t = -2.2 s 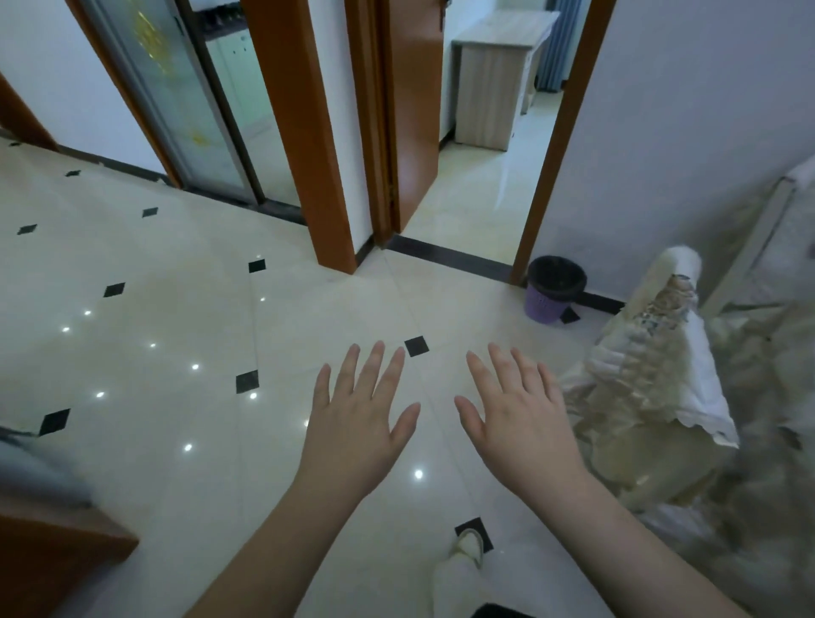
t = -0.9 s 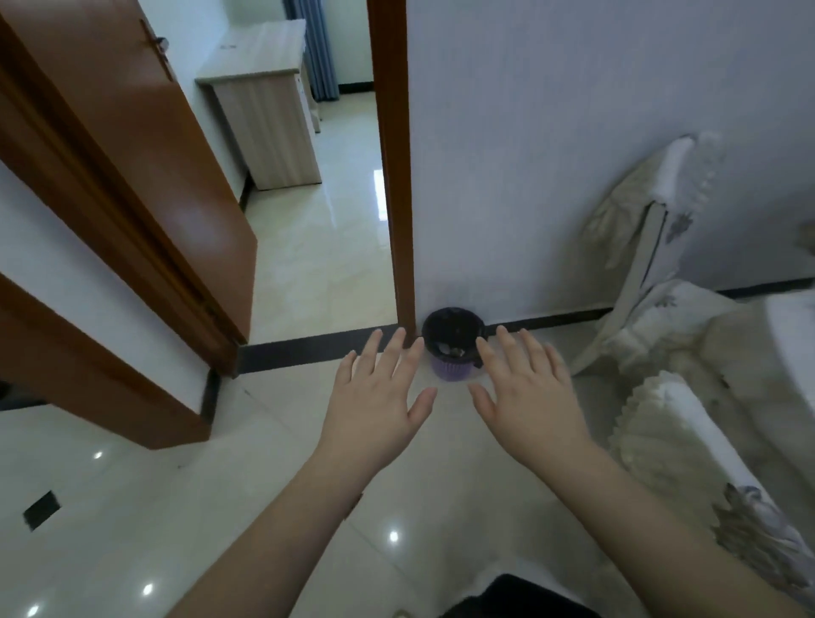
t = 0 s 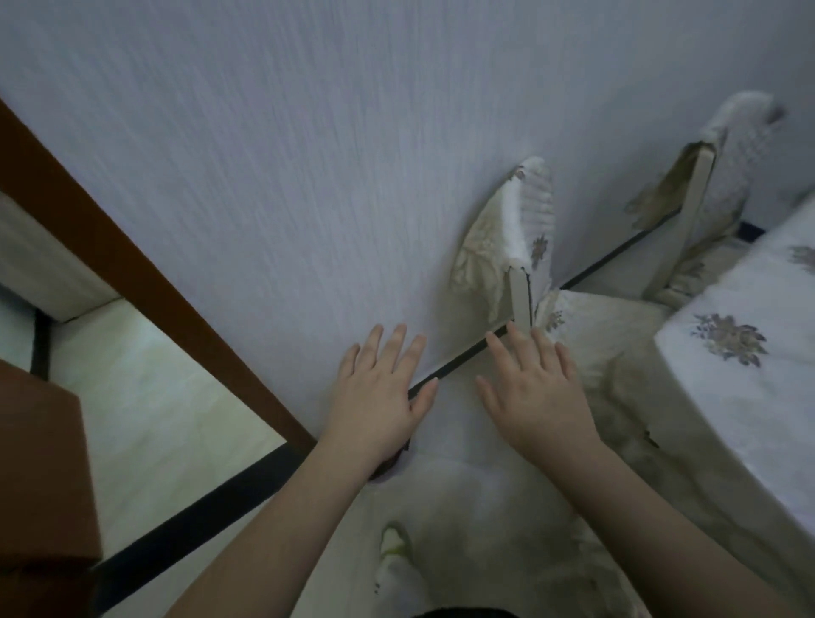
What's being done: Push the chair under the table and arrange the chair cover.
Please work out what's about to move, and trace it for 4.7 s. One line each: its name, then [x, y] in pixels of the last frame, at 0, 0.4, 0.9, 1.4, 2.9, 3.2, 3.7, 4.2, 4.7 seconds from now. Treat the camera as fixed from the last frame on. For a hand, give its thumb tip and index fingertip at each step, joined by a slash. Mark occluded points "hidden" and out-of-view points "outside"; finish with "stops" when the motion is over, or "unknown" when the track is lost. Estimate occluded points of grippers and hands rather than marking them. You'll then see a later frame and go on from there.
dining chair with cream quilted cover: [528, 274] [528, 274] [528, 274] [528, 274] [533, 280] [535, 279] [562, 265] [598, 259] [621, 268]
left hand: [433, 379]/[418, 331] [419, 271]/[413, 250] [479, 205]/[479, 187] [520, 179]/[513, 171] [530, 185]/[536, 162] [532, 182]/[543, 156] [573, 163]/[587, 138] [619, 153]/[628, 131] [649, 157]/[657, 152]
right hand: [482, 380]/[499, 349] [470, 274]/[489, 244] [509, 223]/[527, 215] [513, 230]/[528, 213] [499, 232]/[525, 208] [501, 225]/[528, 203] [529, 201]/[559, 183] [562, 184]/[597, 169] [589, 196]/[624, 180]

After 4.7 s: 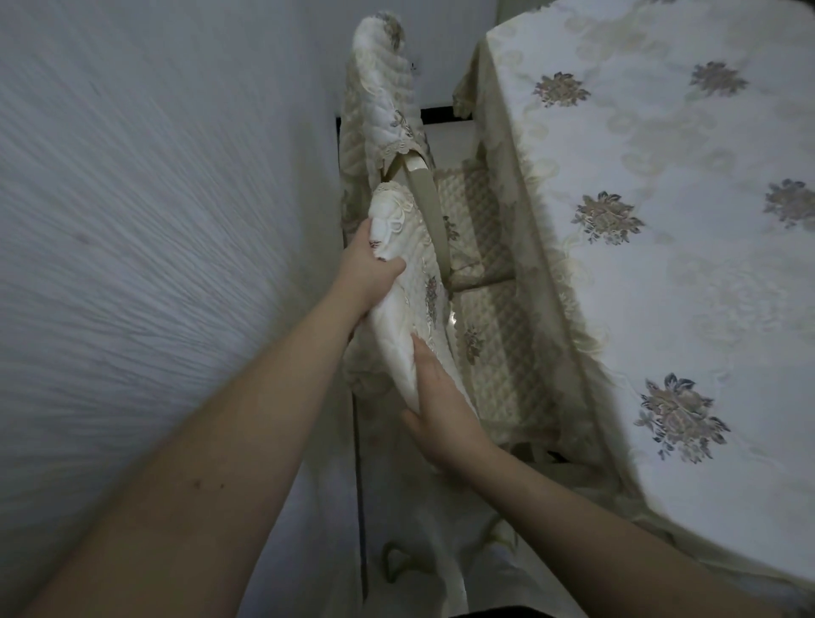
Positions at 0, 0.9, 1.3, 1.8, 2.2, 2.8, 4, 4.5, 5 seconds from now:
dining chair with cream quilted cover: [430, 321] [445, 312] [446, 310] [453, 318] [454, 314] [460, 327] [596, 436] stops
left hand: [404, 262]/[392, 229] [419, 259]/[399, 217] [417, 259]/[389, 214] [426, 268]/[397, 223] [426, 260]/[400, 220] [447, 346]/[425, 294] outside outside outside
right hand: [402, 405]/[415, 333] [423, 403]/[432, 321] [419, 402]/[431, 322] [434, 415]/[443, 331] [423, 409]/[435, 325] [459, 454]/[475, 388] outside outside outside

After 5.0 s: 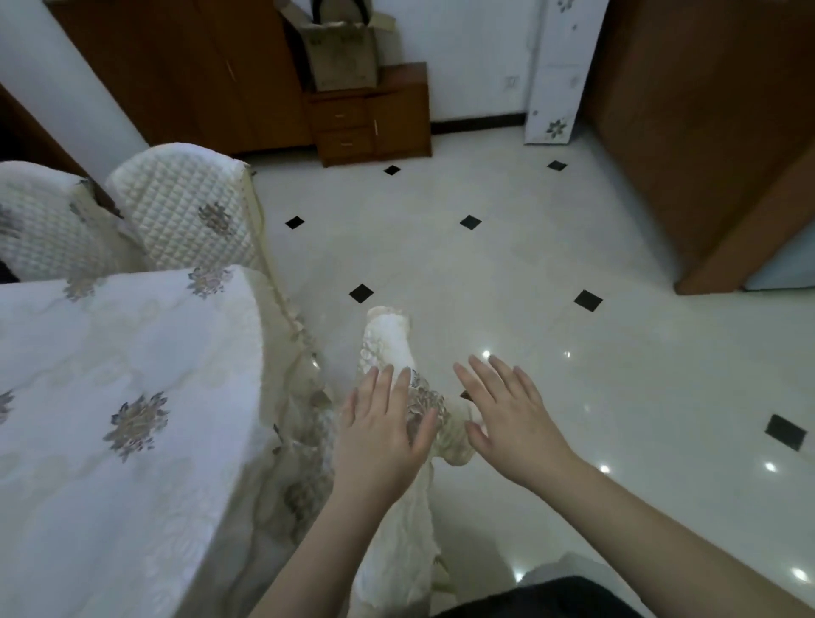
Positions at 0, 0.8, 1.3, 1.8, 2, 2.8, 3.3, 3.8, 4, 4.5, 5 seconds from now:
dining chair with cream quilted cover: [405, 440] [405, 440] [397, 449] [395, 436] [389, 420] [386, 429] [390, 438] [384, 432] [383, 424] [392, 427] [414, 432]
left hand: [430, 408]/[403, 374] [454, 404]/[378, 385] [430, 490]/[382, 491] [416, 478]/[391, 479] [409, 447]/[384, 457] [406, 443]/[382, 450] [409, 470]/[380, 469] [404, 462]/[377, 467] [404, 454]/[374, 457] [426, 489]/[363, 491] [446, 490]/[389, 508]
right hand: [469, 423]/[461, 365] [483, 350]/[451, 312] [414, 379]/[366, 376] [404, 373]/[383, 377] [389, 356]/[372, 363] [390, 358]/[369, 369] [394, 369]/[374, 379] [396, 372]/[377, 378] [396, 366]/[373, 372] [423, 368]/[375, 341] [434, 370]/[394, 348]

